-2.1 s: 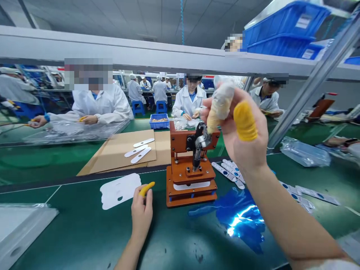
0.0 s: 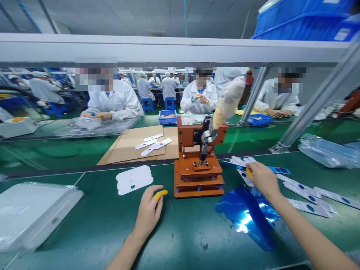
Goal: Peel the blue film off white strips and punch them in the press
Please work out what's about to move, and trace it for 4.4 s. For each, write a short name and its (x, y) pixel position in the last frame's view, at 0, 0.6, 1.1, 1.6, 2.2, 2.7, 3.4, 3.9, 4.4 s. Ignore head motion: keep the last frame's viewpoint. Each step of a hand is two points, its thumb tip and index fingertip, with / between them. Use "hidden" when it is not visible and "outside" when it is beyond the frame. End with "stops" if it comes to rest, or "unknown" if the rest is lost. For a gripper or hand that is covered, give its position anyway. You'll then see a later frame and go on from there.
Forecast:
white strip with black display window: (236, 167) (210, 209) (198, 228) (192, 230) (165, 199) (190, 213) (201, 183) stops
blue protective film: hidden (211, 209) (199, 228) (193, 235) (251, 208) hidden hidden hidden hidden
white cover strip with round hole: hidden hidden hidden hidden hidden hidden (143, 196) (160, 210) (206, 200)
left hand: (160, 199)/(165, 194) (218, 210)/(218, 241) (208, 207)/(212, 227) (194, 196)/(207, 221) (156, 195)/(158, 190) (191, 220)/(184, 201) (140, 202)/(139, 197) (153, 201)/(150, 215) (188, 189)/(189, 199)
right hand: (252, 171)/(248, 168) (209, 202)/(203, 200) (212, 197)/(213, 198) (213, 208)/(207, 211) (272, 206)/(271, 205) (210, 220)/(209, 204) (214, 181)/(214, 174) (221, 189)/(220, 181) (223, 207)/(220, 193)

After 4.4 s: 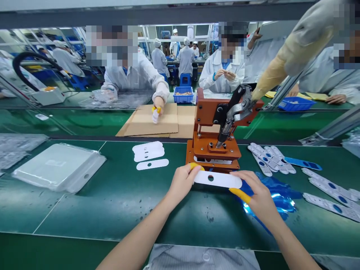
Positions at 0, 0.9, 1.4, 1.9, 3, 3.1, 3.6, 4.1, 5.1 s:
press lever with padded wrapped handle: (295, 51) (295, 51) (301, 42) (303, 47) (290, 47) stops
white cover strip with round hole: (217, 179) (212, 162) (211, 158) (215, 161) (159, 128) stops
white strip with black display window: hidden hidden hidden hidden (260, 161) (261, 160) (259, 157) (228, 196) (200, 208)
blue protective film: hidden hidden hidden hidden hidden hidden hidden (229, 196) (201, 208)
left hand: (198, 166)/(198, 176) (191, 165)/(195, 159) (168, 158)/(171, 154) (203, 173)/(210, 167) (166, 136)/(167, 133) (166, 141)/(168, 137) (171, 169)/(177, 166) (229, 202)/(227, 205) (205, 183)/(210, 213)
right hand: (234, 188)/(231, 175) (230, 165)/(228, 159) outside/(314, 23) outside (269, 162)/(265, 161) (272, 163)/(266, 162) (271, 165)/(266, 161) (232, 198)/(228, 186) (220, 181)/(216, 185)

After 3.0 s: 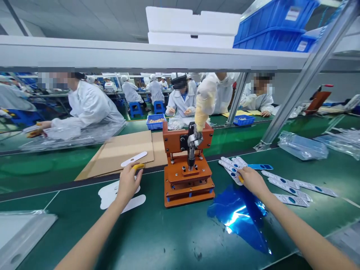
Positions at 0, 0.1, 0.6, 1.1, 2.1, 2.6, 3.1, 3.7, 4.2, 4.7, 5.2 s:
white strip with black display window: (233, 175) (234, 174) (232, 172) (205, 225) (182, 251) (156, 215) (179, 226) (197, 189) (192, 188) (189, 189) hidden
blue protective film: hidden hidden hidden (209, 224) (184, 250) (196, 222) (222, 213) hidden hidden hidden hidden
white cover strip with round hole: (130, 205) (130, 205) (130, 205) (130, 205) (130, 205) (130, 205) (130, 205) (129, 210) (132, 215) (188, 223) (191, 189)
left hand: (142, 170)/(144, 166) (143, 176)/(144, 171) (150, 209)/(156, 203) (208, 232)/(209, 236) (185, 217)/(195, 252) (139, 206)/(148, 204) (175, 230)/(170, 211) (120, 217)/(126, 208) (125, 223)/(126, 222) (182, 210)/(176, 230) (169, 195)/(170, 183)
right hand: (241, 174)/(238, 174) (243, 174)/(239, 174) (243, 177)/(239, 174) (212, 226)/(208, 213) (199, 210)/(196, 215) (229, 224)/(226, 223) (234, 224)/(229, 205) (212, 190)/(212, 183) (205, 186)/(206, 177) (205, 229)/(201, 210) (205, 188)/(204, 178)

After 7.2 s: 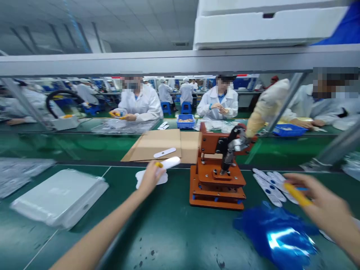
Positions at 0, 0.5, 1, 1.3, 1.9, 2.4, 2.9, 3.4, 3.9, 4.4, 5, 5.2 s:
white cover strip with round hole: (167, 164) (166, 153) stops
white strip with black display window: hidden (262, 186) (252, 214) (235, 220) (220, 237) (211, 227) (186, 200) (210, 218) (225, 204) (220, 189) stops
blue protective film: hidden hidden hidden (235, 220) (220, 237) (213, 235) (274, 231) hidden hidden hidden hidden hidden
white cover strip with round hole: hidden hidden hidden hidden hidden hidden hidden hidden hidden (158, 192) (208, 215) (223, 215)
left hand: (163, 170)/(162, 170) (176, 168)/(178, 165) (242, 233)/(243, 222) (240, 224)/(239, 249) (224, 215)/(229, 243) (205, 201)/(216, 213) (179, 192)/(178, 184) (206, 223)/(197, 198) (180, 205)/(179, 189) (153, 196)/(151, 193) (192, 203)/(187, 217) (210, 201)/(204, 215)

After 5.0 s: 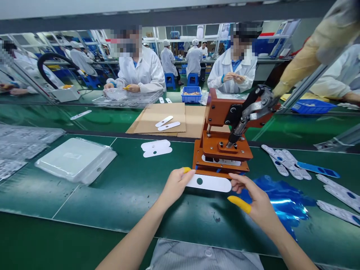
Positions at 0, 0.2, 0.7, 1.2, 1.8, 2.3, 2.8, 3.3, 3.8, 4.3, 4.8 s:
press lever with padded wrapped handle: (315, 52) (315, 52) (315, 52) (315, 52) (315, 52) (326, 55) (319, 49) stops
white cover strip with round hole: (207, 183) (222, 184) (222, 163) (221, 162) (223, 158) (222, 162) (195, 169) (165, 120) (165, 124) stops
white strip with black display window: hidden hidden hidden hidden hidden hidden hidden (276, 153) (255, 178) (224, 190) (213, 204)
blue protective film: hidden hidden hidden hidden hidden hidden hidden hidden hidden (223, 189) (211, 206)
left hand: (193, 172)/(187, 183) (210, 171)/(203, 183) (196, 162)/(198, 152) (199, 163)/(202, 160) (177, 155)/(178, 149) (209, 171)/(214, 167) (187, 171)/(186, 166) (169, 126)/(168, 123) (245, 194)/(242, 194) (227, 189)/(224, 204) (214, 180)/(223, 202)
right hand: (234, 192)/(233, 176) (236, 194)/(235, 179) (237, 167)/(236, 159) (234, 164)/(234, 156) (318, 108)/(310, 82) outside outside (279, 158)/(281, 157) (264, 178)/(256, 172) (236, 173)/(232, 171) (234, 185)/(229, 188)

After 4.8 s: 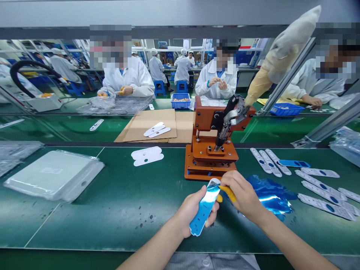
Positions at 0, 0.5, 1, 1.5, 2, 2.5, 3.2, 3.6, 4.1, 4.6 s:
press lever with padded wrapped handle: (280, 57) (280, 57) (280, 57) (280, 57) (280, 57) (280, 57) (280, 57) (280, 57) (280, 57) (280, 91)
white strip with black display window: (205, 207) (171, 173) (204, 193) (213, 166) (212, 165) (212, 163) hidden hidden hidden hidden
blue protective film: (205, 210) (257, 197) hidden hidden hidden hidden hidden hidden hidden hidden
white cover strip with round hole: hidden (150, 160) (150, 160) (153, 168) (152, 169) (180, 187) (215, 167) (213, 165) (211, 163) (213, 168)
left hand: (206, 184)/(216, 204) (163, 167)/(166, 165) (206, 200)/(197, 182) (146, 176)/(148, 172) (143, 174)/(147, 168) (170, 181)/(164, 193) (187, 166)/(189, 159) (191, 168)/(196, 162) (170, 161)/(173, 158) (203, 178)/(208, 175)
right hand: (225, 187)/(220, 190) (275, 200)/(274, 196) (224, 206)/(223, 190) (229, 169)/(228, 162) (224, 166)/(223, 158) (232, 193)/(231, 175) (230, 173)/(230, 167) (225, 167)/(225, 159) (273, 123)/(274, 108) (248, 82)/(259, 87)

